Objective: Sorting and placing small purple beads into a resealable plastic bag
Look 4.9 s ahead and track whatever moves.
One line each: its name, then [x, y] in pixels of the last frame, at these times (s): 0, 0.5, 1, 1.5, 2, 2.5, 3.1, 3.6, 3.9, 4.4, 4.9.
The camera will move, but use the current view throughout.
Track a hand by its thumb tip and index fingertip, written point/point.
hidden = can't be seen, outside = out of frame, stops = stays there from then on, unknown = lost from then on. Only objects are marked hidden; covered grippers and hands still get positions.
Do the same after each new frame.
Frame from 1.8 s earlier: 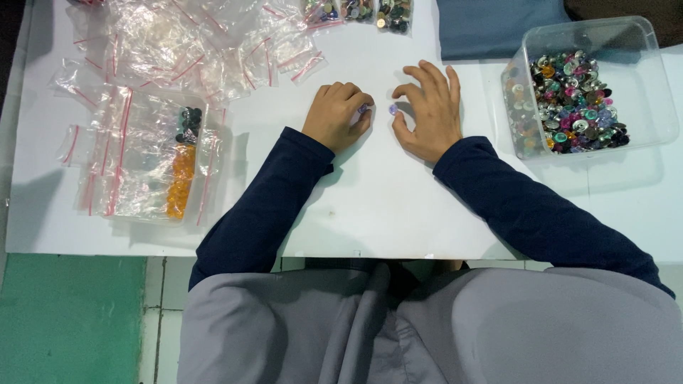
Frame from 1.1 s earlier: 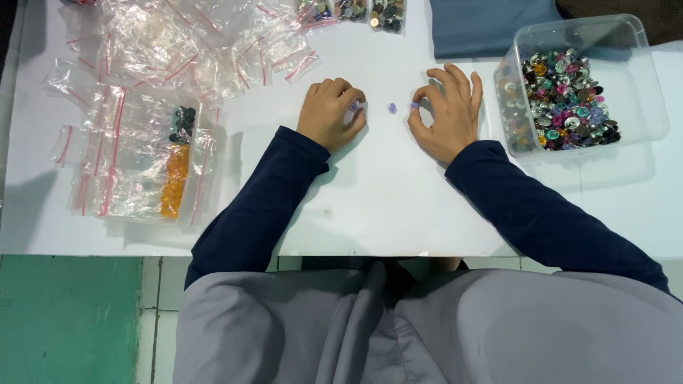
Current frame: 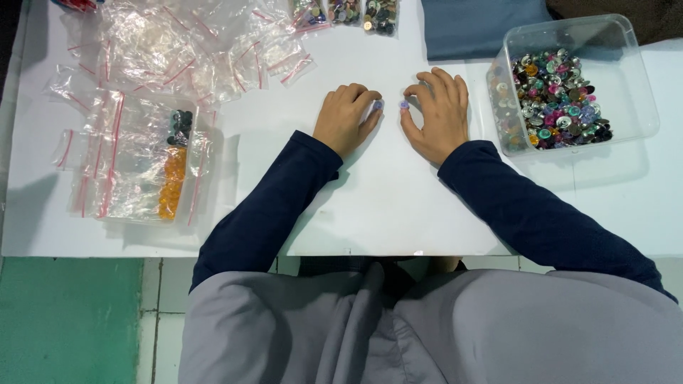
small purple bead: hidden hidden hidden hidden hidden hidden hidden hidden [578, 56] [507, 77] [427, 117]
small purple bead: hidden hidden hidden hidden hidden hidden hidden [600, 62] [557, 78] [498, 100] [450, 118]
left hand: [379, 110]/[378, 100] [399, 122]/[412, 105] [536, 102]/[541, 88] [513, 138]/[525, 84] [537, 72]/[558, 57] [539, 72]/[568, 48] [549, 79]/[583, 44] [564, 64]/[569, 60] [574, 68]/[569, 61] [509, 79]/[514, 70] [423, 120]/[429, 112]
right hand: [404, 108]/[407, 95] [423, 147]/[428, 125] [538, 123]/[556, 68] [525, 125]/[535, 81] [565, 74]/[564, 52] [598, 82]/[579, 48] [595, 53]/[571, 54] [611, 54]/[594, 69] [585, 62]/[566, 68] [595, 41]/[583, 34] [445, 117]/[453, 111]

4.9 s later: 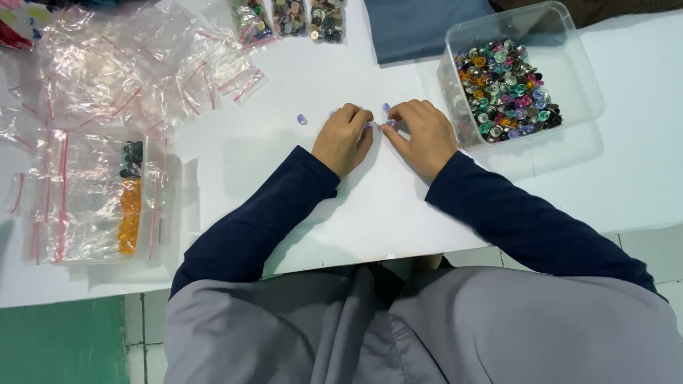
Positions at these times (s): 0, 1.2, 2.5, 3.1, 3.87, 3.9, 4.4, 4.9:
small purple bead: hidden hidden hidden hidden [540, 61] [540, 61] [541, 69] [542, 77]
left hand: [366, 128]/[370, 120] [363, 127]/[373, 112] [514, 117]/[514, 104] [502, 113]/[500, 89] [487, 84]/[497, 60] [488, 85]/[503, 46] [518, 74]/[529, 66] [525, 65]/[531, 49]
right hand: [383, 125]/[390, 118] [397, 118]/[384, 103] [518, 131]/[524, 83] [512, 116]/[513, 86] [532, 73]/[520, 56] [533, 72]/[520, 56] [540, 69]/[512, 69] [535, 85]/[517, 61]

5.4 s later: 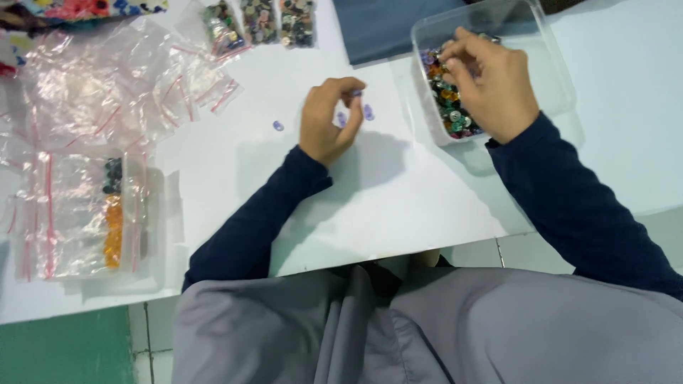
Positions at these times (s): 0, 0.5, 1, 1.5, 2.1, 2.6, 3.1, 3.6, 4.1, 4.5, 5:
small purple bead: [356, 93] [286, 134] hidden hidden [293, 128] stops
left hand: [356, 99]/[361, 87] [286, 136]/[280, 130] [278, 135]/[283, 129] [290, 138]/[293, 133] [292, 133]/[296, 117] [292, 143]/[292, 116] [294, 140]/[292, 113] [412, 84]/[415, 60] [473, 133]/[467, 66] [455, 96]/[477, 57] [477, 61]/[479, 52]
right hand: [449, 63]/[443, 60] [309, 138]/[273, 124] [307, 138]/[280, 117] [308, 132]/[296, 122] [318, 128]/[305, 116] [318, 128]/[306, 114] [320, 125]/[308, 110] [472, 49]/outside [475, 118]/[480, 51] [476, 104]/[478, 69] [508, 68]/[492, 45]

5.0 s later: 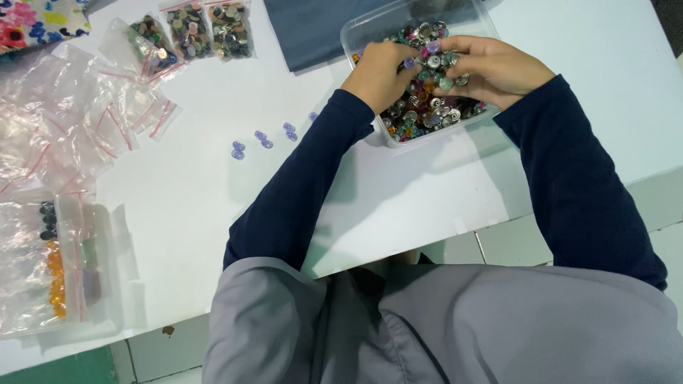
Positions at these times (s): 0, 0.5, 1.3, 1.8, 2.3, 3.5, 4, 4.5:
small clear zip bag: hidden hidden hidden hidden hidden [141, 104] [116, 115] [150, 125]
small purple bead: [410, 63] [418, 67] hidden hidden hidden hidden [184, 151] [184, 151]
small purple bead: [432, 47] [449, 41] hidden hidden hidden hidden [190, 158] [190, 158]
left hand: [419, 64]/[421, 54] [434, 70]/[426, 40] [404, 52]/[433, 2] [270, 96]/[239, 28] [207, 157]/[163, 113] [196, 143]/[165, 117] [145, 138]/[143, 132] [152, 139]/[157, 136]
right hand: [446, 72]/[428, 49] [445, 48]/[439, 47] [411, 65]/[413, 78] [265, 107]/[236, 101] [216, 146]/[204, 139] [174, 104]/[178, 108] [134, 87]/[133, 94] [142, 96]/[144, 88]

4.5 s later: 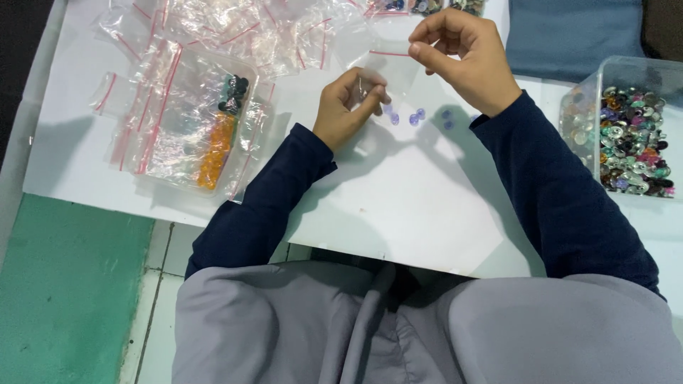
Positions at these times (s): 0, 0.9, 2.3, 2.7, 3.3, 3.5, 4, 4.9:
small clear zip bag: [393, 75] [382, 112] [370, 118] [368, 119] [401, 73] [410, 64] [402, 111] [342, 91]
left hand: [383, 87]/[384, 86] [386, 91]/[381, 93] [374, 74]/[403, 94] [376, 76]/[413, 96] [383, 110]/[404, 101] [384, 95]/[397, 83] [356, 71]/[396, 69] [326, 43]/[371, 47]
right hand: [409, 47]/[414, 41] [396, 92]/[393, 80] [381, 94]/[383, 86] [391, 90]/[383, 92] [426, 47]/[416, 45] [438, 30]/[427, 26] [428, 71]/[421, 69] [399, 111]/[382, 114]

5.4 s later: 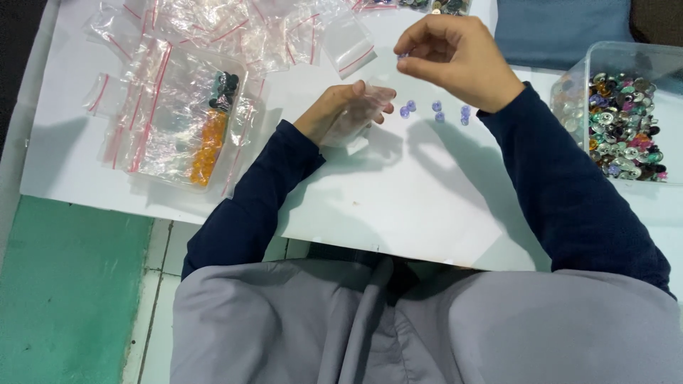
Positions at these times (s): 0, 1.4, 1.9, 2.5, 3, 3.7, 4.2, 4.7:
small clear zip bag: [355, 117] [361, 117] [356, 111] [414, 116] [414, 109] [414, 119] stops
small purple bead: [437, 106] [437, 106] [437, 106] [437, 106] [437, 106] [444, 87] hidden hidden
small purple bead: [440, 117] [440, 117] [432, 111] [439, 96] hidden hidden hidden hidden
small purple bead: [402, 55] [364, 108] hidden hidden hidden hidden hidden hidden
left hand: [363, 86]/[393, 98] [367, 88]/[392, 104] [352, 61]/[391, 83] [430, 87]/[452, 107] [422, 63]/[450, 89] [430, 83]/[447, 112] [427, 79]/[450, 104] [430, 82]/[448, 106]
right hand: [397, 65]/[399, 54] [390, 88]/[382, 78] [433, 111]/[429, 112] [445, 99]/[433, 91] [462, 109]/[462, 86] [436, 95]/[445, 82] [484, 105]/[487, 84] [465, 89]/[466, 78]

